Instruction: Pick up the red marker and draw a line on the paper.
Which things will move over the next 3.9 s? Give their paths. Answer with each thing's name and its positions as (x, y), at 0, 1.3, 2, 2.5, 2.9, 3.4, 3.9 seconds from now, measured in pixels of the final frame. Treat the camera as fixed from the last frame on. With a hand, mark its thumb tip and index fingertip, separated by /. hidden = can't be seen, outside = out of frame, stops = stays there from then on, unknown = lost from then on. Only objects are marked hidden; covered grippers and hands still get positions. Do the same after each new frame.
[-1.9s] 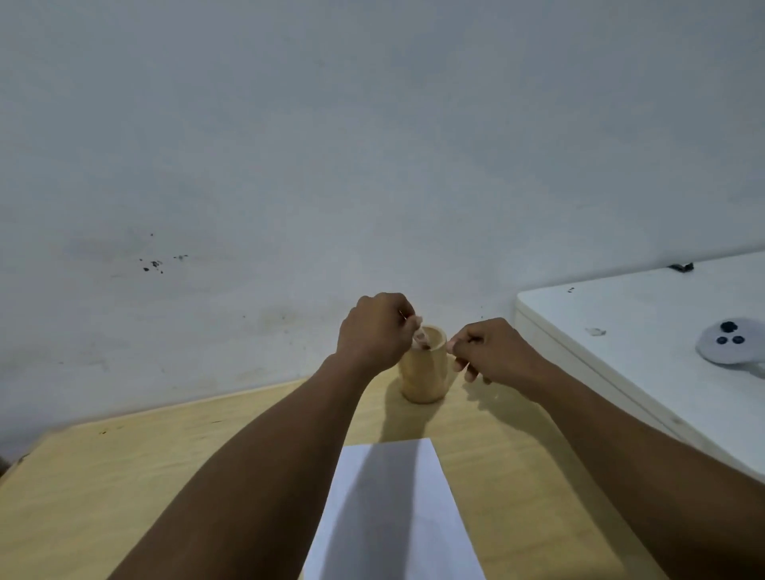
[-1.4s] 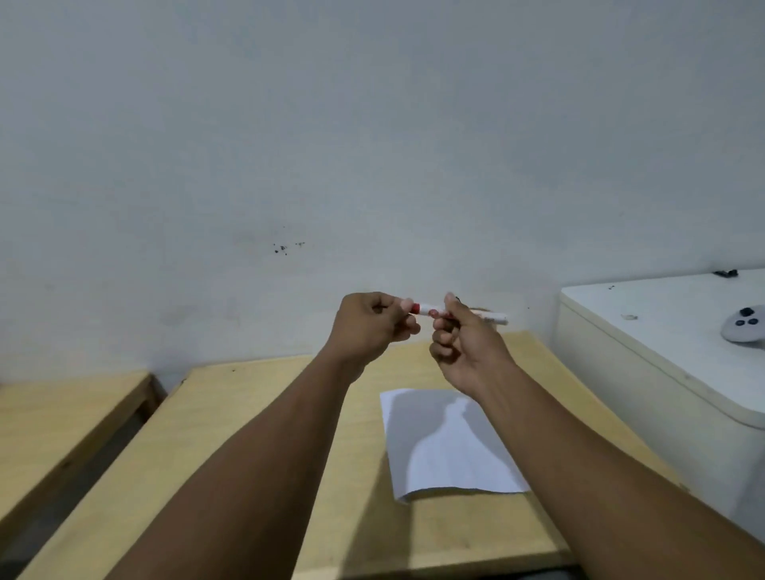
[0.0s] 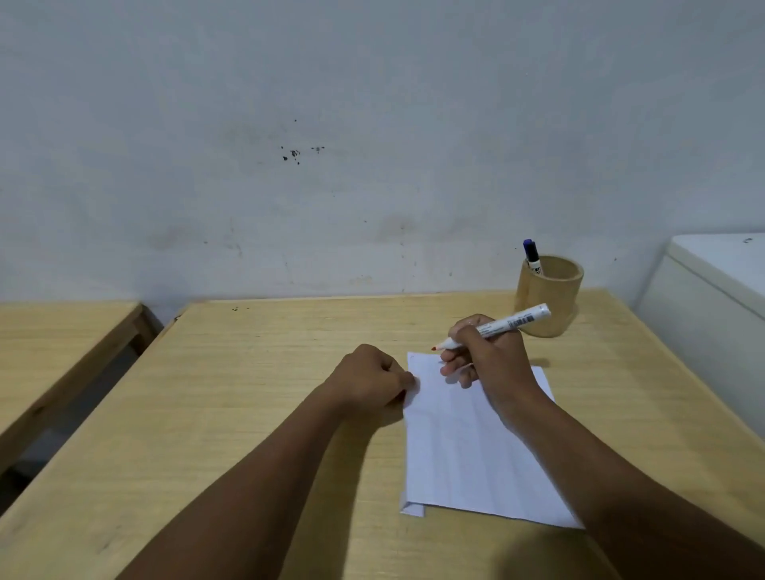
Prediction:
red marker: (494, 328) (453, 373) (436, 389) (438, 318) (438, 338) (434, 340) (515, 286)
left hand: (409, 384)/(396, 402) (394, 363)/(377, 385) (397, 398)/(393, 380) (413, 415)/(394, 384) (413, 417)/(392, 385) (416, 422)/(393, 385) (373, 360)/(373, 351)
right hand: (455, 334)/(453, 340) (426, 366)/(427, 344) (416, 383)/(408, 361) (409, 303)/(396, 328) (411, 346)/(408, 351) (404, 357)/(406, 362) (477, 284)/(474, 290)

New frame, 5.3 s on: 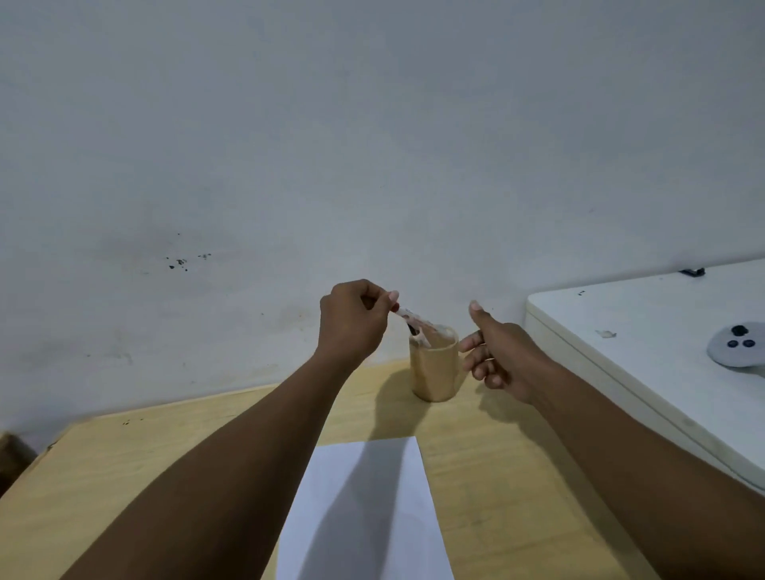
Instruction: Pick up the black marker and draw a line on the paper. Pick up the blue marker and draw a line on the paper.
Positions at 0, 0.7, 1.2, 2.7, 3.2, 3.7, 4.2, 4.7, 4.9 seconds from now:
black marker: (416, 334) (416, 336) (364, 328) (336, 427) (394, 370) (435, 327) (447, 326) (415, 326) (424, 338)
left hand: (392, 290)/(393, 306) (412, 330)/(414, 322) (340, 293)/(342, 312) (304, 499)/(273, 466) (284, 479)/(269, 476) (346, 332)/(350, 341) (400, 328)/(397, 343) (405, 297)/(395, 304) (427, 313)/(422, 320)
right hand: (470, 302)/(462, 350) (467, 327)/(466, 354) (375, 307)/(344, 352) (302, 448)/(307, 452) (352, 373)/(355, 381) (408, 321)/(400, 330) (417, 318)/(409, 333) (476, 303)/(472, 339) (467, 312)/(466, 342)

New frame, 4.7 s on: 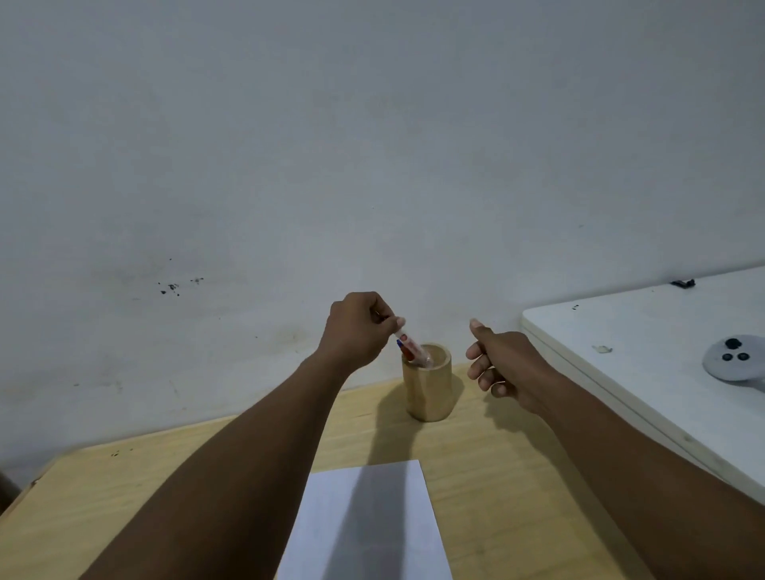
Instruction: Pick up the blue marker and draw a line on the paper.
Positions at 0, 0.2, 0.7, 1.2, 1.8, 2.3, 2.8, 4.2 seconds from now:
blue marker: (402, 347) (401, 347) (401, 346) (358, 343) (346, 422) (344, 451) (343, 451) (431, 352)
left hand: (400, 317)/(390, 324) (422, 333)/(417, 339) (398, 343)/(401, 343) (325, 319)/(324, 336) (252, 501)/(240, 511) (298, 524)/(263, 498) (296, 521)/(262, 497) (378, 344)/(381, 360)
right hand: (471, 321)/(468, 358) (462, 330)/(462, 360) (457, 344)/(457, 369) (371, 318)/(339, 373) (312, 436)/(313, 442) (310, 468)/(313, 472) (311, 472)/(312, 476) (393, 328)/(390, 358)

